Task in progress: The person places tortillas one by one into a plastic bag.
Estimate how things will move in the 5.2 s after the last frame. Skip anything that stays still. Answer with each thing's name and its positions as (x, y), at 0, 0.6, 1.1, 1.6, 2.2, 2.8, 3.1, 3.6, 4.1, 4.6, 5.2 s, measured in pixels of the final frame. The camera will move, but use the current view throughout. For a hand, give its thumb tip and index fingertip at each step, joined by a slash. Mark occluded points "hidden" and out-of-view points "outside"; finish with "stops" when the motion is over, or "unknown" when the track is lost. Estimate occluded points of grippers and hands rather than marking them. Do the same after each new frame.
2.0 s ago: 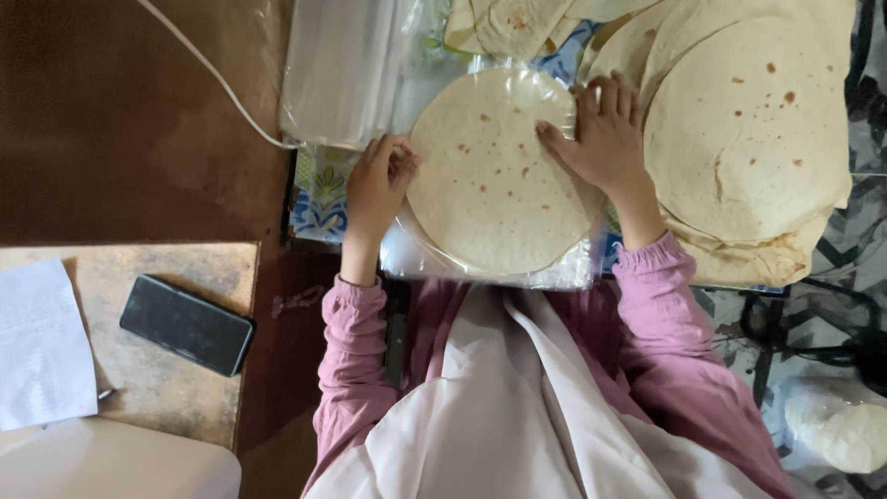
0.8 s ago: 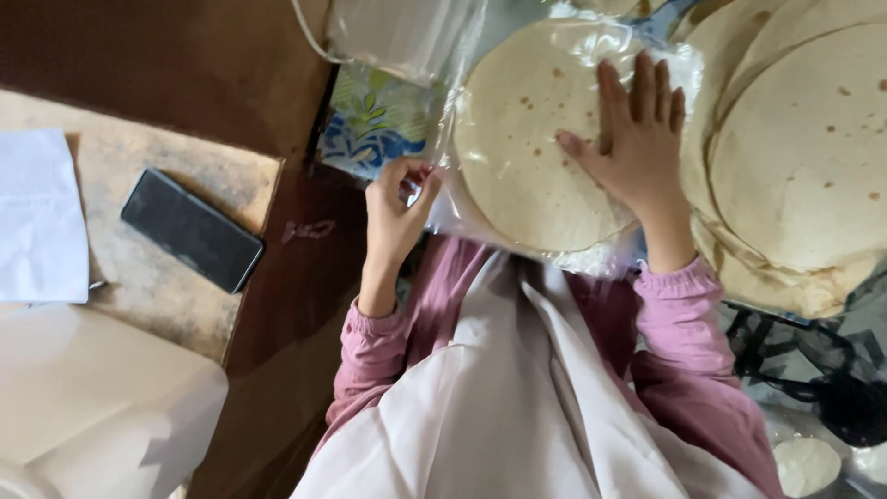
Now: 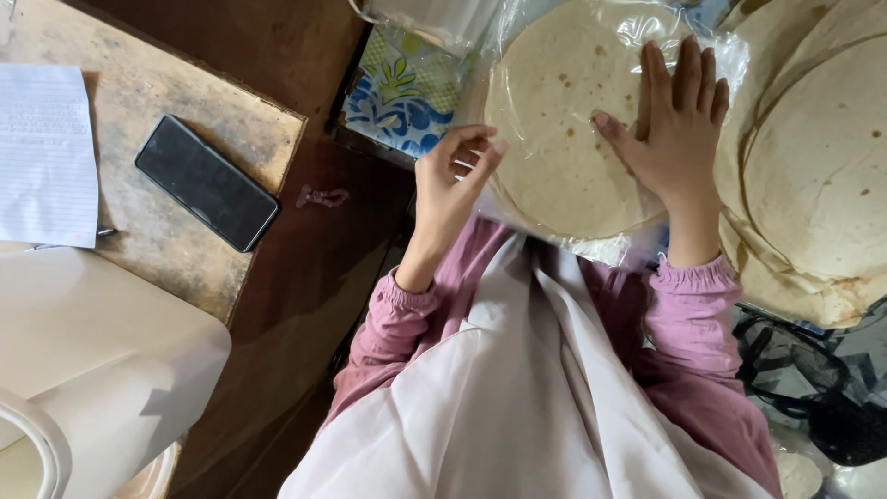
clear plastic sheet: (593, 119) (579, 118) (580, 122) (579, 130) (579, 130) (579, 130) (579, 130) (579, 130) (579, 130) (579, 130) hidden
creased tortilla with brown spots: (832, 159) (832, 159) (832, 159) (832, 159) (832, 159) (823, 162) (828, 160) (882, 163) (783, 232) (628, 173) (600, 102)
left hand: (500, 148)/(492, 135) (469, 145)/(452, 136) (462, 159)/(442, 160) (476, 137)/(478, 99) (562, 159)/(573, 86) (561, 160)/(571, 89) (557, 157)/(566, 85) (554, 160)/(561, 85) (667, 290)/(709, 168) (540, 127)/(543, 112) (507, 67)/(494, 63)
right hand: (597, 118)/(653, 44) (588, 132)/(641, 32) (591, 131)/(647, 26) (590, 133)/(660, 30) outside outside outside (867, 186)/outside (866, 293)/(855, 262) (781, 118)/(794, 87) (699, 98)/(695, 97)

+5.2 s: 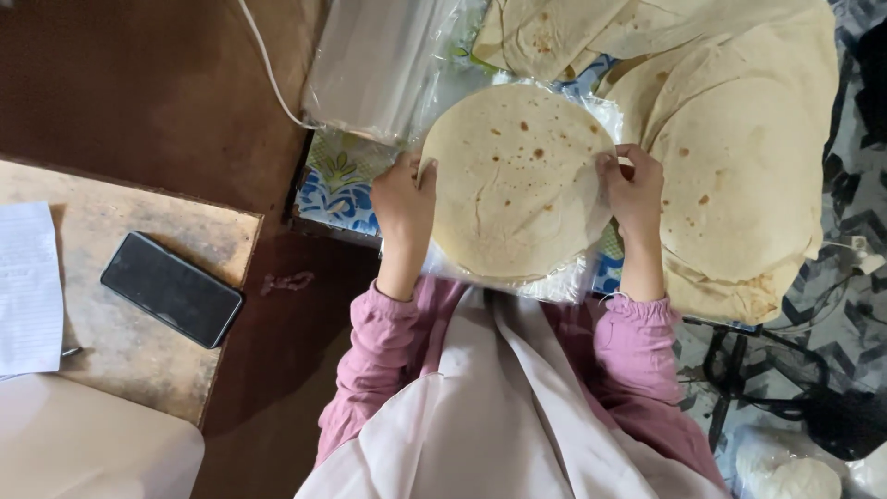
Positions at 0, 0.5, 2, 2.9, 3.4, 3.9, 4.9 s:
clear plastic sheet: hidden (376, 54) (523, 213) (508, 190) (504, 190) (504, 197) (504, 197)
left hand: (434, 161)/(423, 159) (371, 100)/(338, 71) (470, 217)/(469, 174) (413, 181)/(405, 189) (408, 180)/(395, 176) (510, 205)/(470, 138) (511, 215)/(467, 140)
right hand: (604, 159)/(601, 158) (534, 195)/(562, 144) (612, 197)/(600, 197) (610, 173)/(638, 143) (620, 174)/(618, 158) (523, 212)/(563, 151) (790, 158)/(791, 163)

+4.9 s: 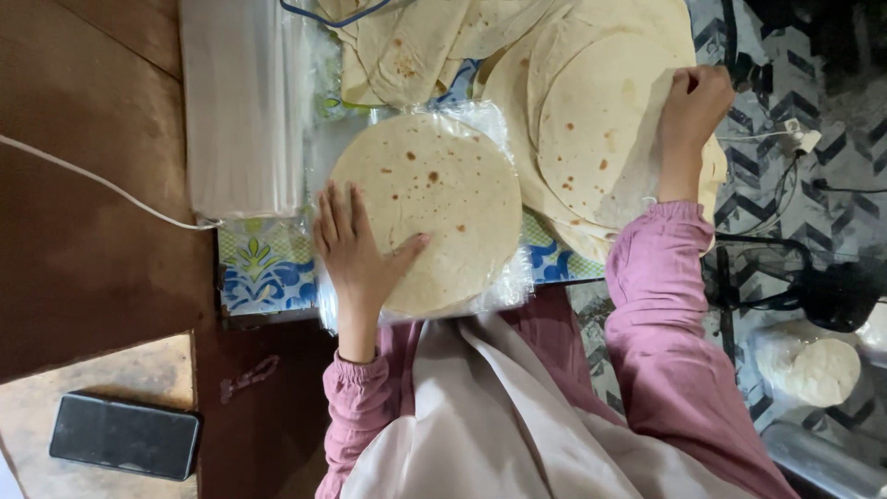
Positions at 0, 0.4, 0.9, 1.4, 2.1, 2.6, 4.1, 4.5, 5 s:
pale tortilla with spots near its edge: (617, 132) (626, 130) (633, 133) (673, 132) (553, 436) (399, 222) (404, 210) stops
left hand: (425, 238)/(352, 186) (427, 237)/(353, 186) (429, 238)/(356, 187) (429, 241)/(356, 189) (503, 375)/(510, 319) (347, 226)/(339, 206) (245, 173)/(200, 137) (234, 165)/(200, 151) (241, 174)/(227, 147)
right hand: (677, 74)/(681, 78) (707, 118)/(710, 112) (716, 141)/(720, 139) (646, 173)/(636, 165) (649, 420)/(655, 400) (480, 174)/(478, 134) (397, 272)/(370, 228) (399, 277)/(374, 228) (401, 275)/(379, 226)

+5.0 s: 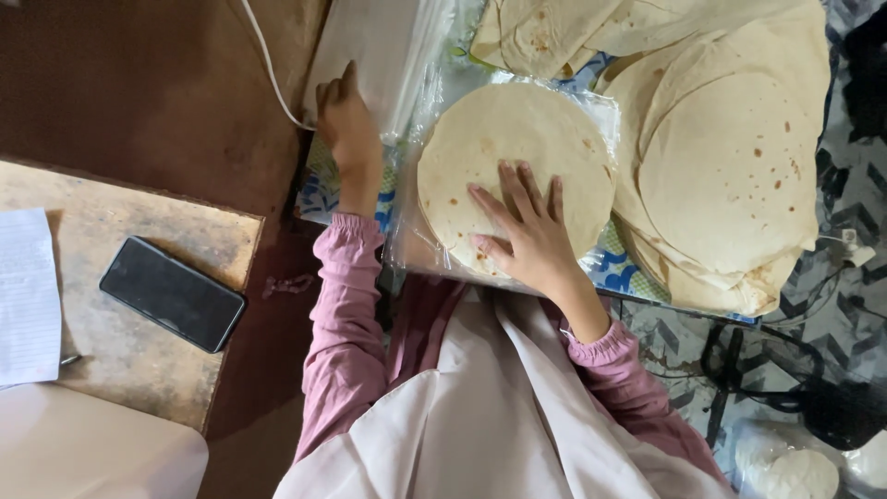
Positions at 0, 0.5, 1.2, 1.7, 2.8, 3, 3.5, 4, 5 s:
clear plastic sheet: (371, 62) (386, 61) (403, 47) (411, 45) (508, 177) (505, 179) (502, 176) (509, 189) (509, 189)
left hand: (350, 94)/(350, 63) (381, 76)/(330, 25) (464, 105)/(445, 105) (438, 78)/(443, 44) (418, 144)/(415, 131) (416, 142)/(413, 133) (413, 177)/(408, 158) (403, 173)/(398, 157) (374, 176)/(380, 164)
right hand: (475, 241)/(475, 187) (476, 245)/(472, 185) (483, 65)/(483, 52) (476, 60)/(475, 68) (595, 187)/(634, 132) (592, 192)/(593, 147) (595, 189)/(601, 145) (632, 193)/(631, 154) (812, 159)/(817, 157)

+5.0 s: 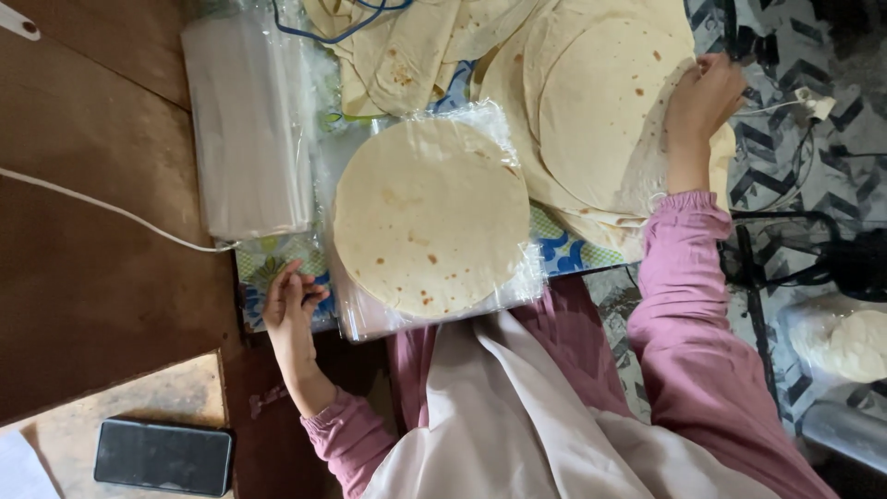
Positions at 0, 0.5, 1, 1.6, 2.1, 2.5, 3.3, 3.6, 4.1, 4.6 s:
round tortilla with brown speckles: (619, 114) (619, 114) (619, 114) (619, 114) (619, 114) (615, 123) (625, 130) (610, 122) (644, 119) (574, 233)
left hand: (293, 279)/(296, 263) (293, 281)/(296, 264) (291, 281)/(295, 264) (291, 282)/(294, 266) (292, 284)/(295, 267) (293, 285)/(295, 268) (298, 285)/(296, 268) (297, 285)/(294, 268) (294, 283)/(293, 267) (423, 312)/(369, 270)
right hand: (697, 66)/(701, 62) (701, 75)/(697, 68) (691, 66)/(695, 65) (690, 74)/(689, 67) (695, 70)/(693, 68) (706, 94)/(703, 98) (679, 120)/(682, 108) (675, 99)/(704, 64) (610, 155)/(609, 118) (679, 242)/(664, 234)

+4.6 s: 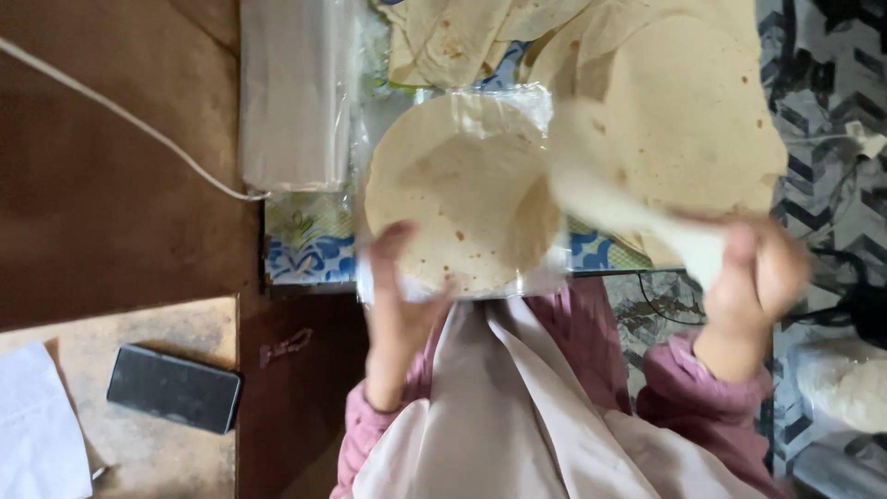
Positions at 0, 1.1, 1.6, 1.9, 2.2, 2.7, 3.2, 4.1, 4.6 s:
round tortilla with brown speckles: (638, 208) (460, 173) (451, 182) stops
clear plastic sheet: hidden hidden hidden (276, 130) (283, 122) (323, 135) (442, 194) (450, 188) (451, 185)
left hand: (457, 279)/(412, 229) (368, 191)/(370, 186) (391, 233)/(335, 190) (344, 202)/(312, 173) (295, 148)/(256, 125) (348, 152)/(346, 129) (515, 310)/(514, 287) (368, 167)/(356, 182) (355, 171)/(345, 190)
right hand: (732, 238)/(713, 232) (519, 133)/(516, 124) (534, 198)/(550, 109) (511, 196)/(533, 119) (454, 247)/(449, 192) (455, 245)/(450, 191) (503, 194)/(497, 141) (533, 151)/(539, 143) (547, 154)/(538, 136)

